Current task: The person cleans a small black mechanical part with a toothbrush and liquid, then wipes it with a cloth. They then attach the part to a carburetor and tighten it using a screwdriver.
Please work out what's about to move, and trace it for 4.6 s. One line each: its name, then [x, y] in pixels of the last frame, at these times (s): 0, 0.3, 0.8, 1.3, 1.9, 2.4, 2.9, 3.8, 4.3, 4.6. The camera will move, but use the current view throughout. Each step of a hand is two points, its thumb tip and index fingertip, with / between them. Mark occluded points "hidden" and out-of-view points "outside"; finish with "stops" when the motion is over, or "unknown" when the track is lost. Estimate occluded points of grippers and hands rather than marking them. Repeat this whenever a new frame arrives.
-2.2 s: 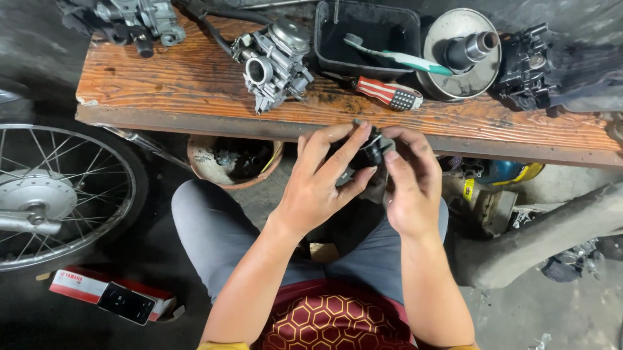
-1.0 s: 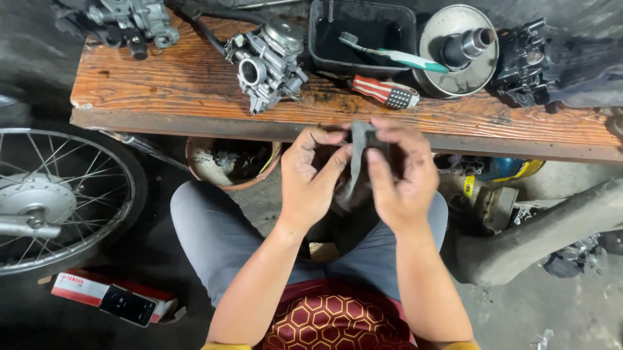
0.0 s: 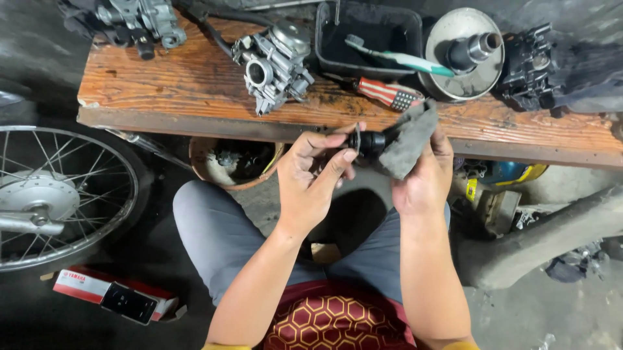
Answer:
small black cylindrical part with wire: [367, 143] [366, 139] [398, 144] [395, 144] [392, 142] [390, 140] [391, 140] [394, 140] [389, 147] [387, 139]
gray cloth rag: [409, 139] [375, 153] [393, 155] [378, 167] [379, 165] [390, 162] [378, 154] [394, 157] [376, 164] [389, 150]
left hand: [353, 151]/[345, 140] [364, 150]/[356, 139] [377, 172]/[361, 137] [351, 164]/[356, 157] [379, 150]/[370, 139] [386, 164]/[389, 143] [373, 152]/[376, 139] [381, 153]/[387, 143] [359, 162]/[364, 150] [373, 154]/[376, 145]
right hand: [420, 121]/[417, 109] [385, 147]/[385, 121] [386, 140]/[380, 137] [399, 138]/[382, 141] [399, 146]/[384, 139] [402, 132]/[388, 135] [399, 146]/[389, 136] [422, 122]/[402, 127] [418, 124]/[395, 128] [410, 121]/[386, 124]

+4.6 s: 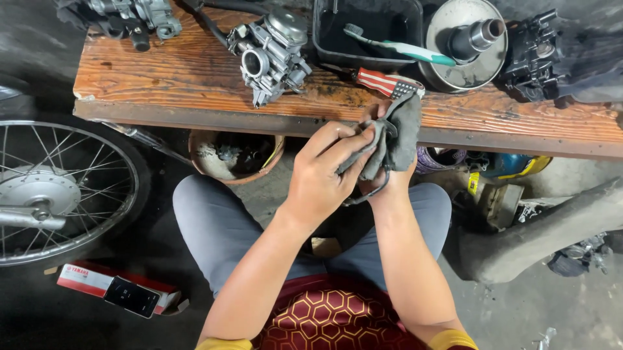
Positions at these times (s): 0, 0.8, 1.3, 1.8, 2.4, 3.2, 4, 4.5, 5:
small black cylindrical part with wire: [387, 129] [376, 127] [355, 142] [349, 127] [353, 130] [362, 129] [366, 143] [355, 136] [344, 132]
gray cloth rag: [389, 141] [373, 146] [373, 149] [368, 137] [389, 134] [374, 148] [389, 129] [372, 153] [372, 156]
left hand: [373, 144]/[376, 136] [372, 147]/[368, 138] [337, 131]/[328, 107] [357, 143]/[356, 109] [333, 126]/[355, 107] [358, 145]/[364, 119] [355, 147]/[358, 120] [340, 132]/[351, 105] [353, 143]/[346, 102]
right hand: [411, 111]/[387, 114] [400, 128]/[387, 120] [402, 127]/[381, 128] [373, 138]/[385, 116] [421, 118]/[411, 109] [370, 144]/[387, 129] [417, 109]/[430, 101] [375, 134]/[376, 116] [368, 141]/[371, 142]

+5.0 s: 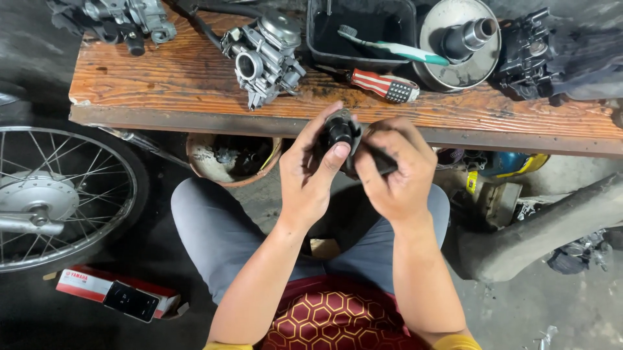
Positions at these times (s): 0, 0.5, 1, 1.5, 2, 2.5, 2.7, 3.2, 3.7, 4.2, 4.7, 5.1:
small black cylindrical part with wire: [337, 132] [348, 140] [386, 144] [415, 132] [428, 146] [378, 139] [354, 135] [330, 127] [361, 119] [358, 127] [329, 128] [314, 143]
gray cloth rag: [365, 156] [375, 139] [400, 133] [426, 145] [451, 146] [398, 129] [364, 131] [358, 143] [367, 136] [353, 156] [345, 126] [318, 136]
left hand: [346, 144]/[338, 103] [355, 148]/[345, 112] [395, 158]/[382, 114] [416, 143]/[405, 115] [440, 159]/[431, 120] [390, 153]/[379, 116] [367, 144]/[349, 113] [345, 140]/[306, 108] [365, 139]/[353, 101] [350, 150]/[342, 140] [335, 143]/[321, 107] [312, 154]/[304, 122]
right hand: [361, 141]/[364, 142] [396, 124]/[392, 111] [407, 122]/[406, 114] [418, 143]/[430, 145] [460, 145]/[465, 140] [402, 133]/[383, 128] [378, 126]/[365, 119] [383, 129]/[381, 116] [374, 136]/[383, 121] [386, 117]/[383, 107] [354, 126]/[357, 114] [321, 127]/[328, 117]

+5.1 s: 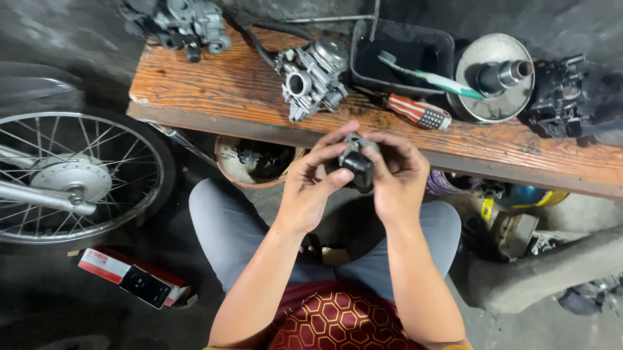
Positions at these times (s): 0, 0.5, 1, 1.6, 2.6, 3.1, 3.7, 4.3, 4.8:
small black cylindrical part with wire: [355, 161] [332, 140] [406, 104] [380, 116] [376, 117] [376, 120] [371, 106] [336, 126] [322, 123]
gray cloth rag: [360, 156] [306, 151] [223, 78] [239, 32] stops
silver carburetor with round cap: [313, 79] [313, 79] [313, 79] [313, 79] [299, 72] [320, 83] [313, 81] [314, 98] [317, 102]
left hand: [355, 172]/[351, 142] [330, 160]/[307, 126] [206, 72]/[186, 53] [309, 69]/[277, 24] [320, 103]/[289, 32] [331, 111]/[319, 51] [307, 102]/[302, 51] [307, 125]/[312, 63] [307, 132]/[316, 67]
right hand: [362, 147]/[369, 138] [336, 145]/[339, 126] [425, 97]/[394, 119] [384, 106]/[381, 116] [376, 114]/[376, 115] [376, 121]/[375, 118] [369, 111]/[371, 102] [330, 136]/[347, 115] [315, 134]/[337, 117]

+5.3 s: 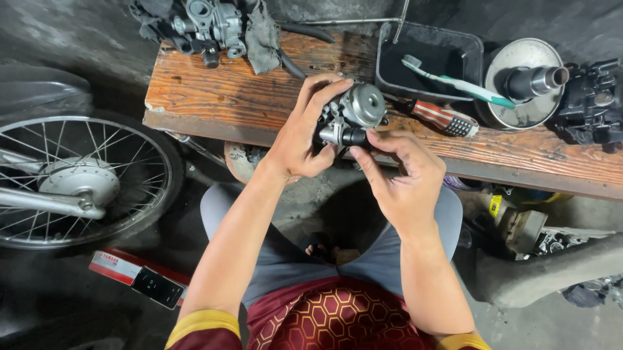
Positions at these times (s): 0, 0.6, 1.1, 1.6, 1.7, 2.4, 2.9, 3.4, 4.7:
small black cylindrical part with wire: [353, 137] [358, 134] [365, 139] [364, 136] [364, 138] [355, 135] [348, 145] [344, 147] [360, 139]
left hand: [337, 144]/[351, 80] [346, 143]/[353, 80] [347, 150]/[358, 91] [347, 151]/[357, 89] [347, 153]/[357, 91] [343, 146]/[357, 82] [338, 147]/[356, 90] [329, 143]/[333, 95] [353, 149]/[337, 98]
right hand: [356, 148]/[371, 138] [366, 141]/[373, 133] [363, 150]/[371, 131] [364, 147]/[368, 139] [362, 147]/[370, 131] [350, 146]/[362, 141] [338, 156]/[354, 159] [376, 156]/[375, 145] [376, 141]/[378, 136]

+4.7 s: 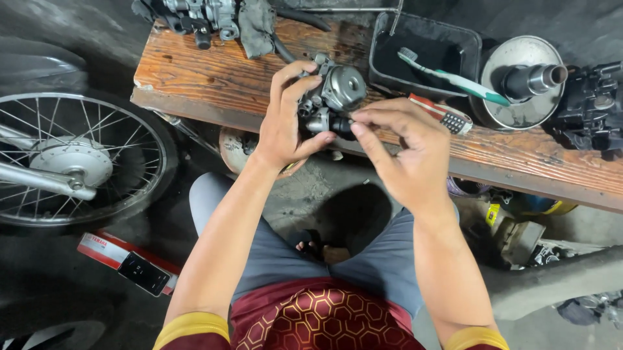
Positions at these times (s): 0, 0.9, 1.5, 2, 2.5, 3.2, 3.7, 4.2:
small black cylindrical part with wire: [340, 124] [340, 130] [339, 128] [341, 129] [350, 122] stops
silver carburetor with round cap: [330, 94] [331, 100] [331, 99] [334, 100] [346, 94] stops
screwdriver with American flag handle: [438, 113] [438, 113] [438, 113] [438, 113] [438, 113] [433, 118] [468, 133] [432, 143]
left hand: [333, 134]/[318, 80] [340, 144]/[321, 87] [339, 144]/[320, 86] [339, 141]/[328, 87] [350, 123]/[344, 81] [346, 119]/[338, 82] stops
right hand: [354, 124]/[355, 119] [337, 128]/[344, 125] [342, 124]/[345, 121] [345, 139]/[344, 127] [355, 132]/[354, 119] [431, 130]/[456, 100] [478, 140]/[480, 130] [443, 145]/[448, 136]

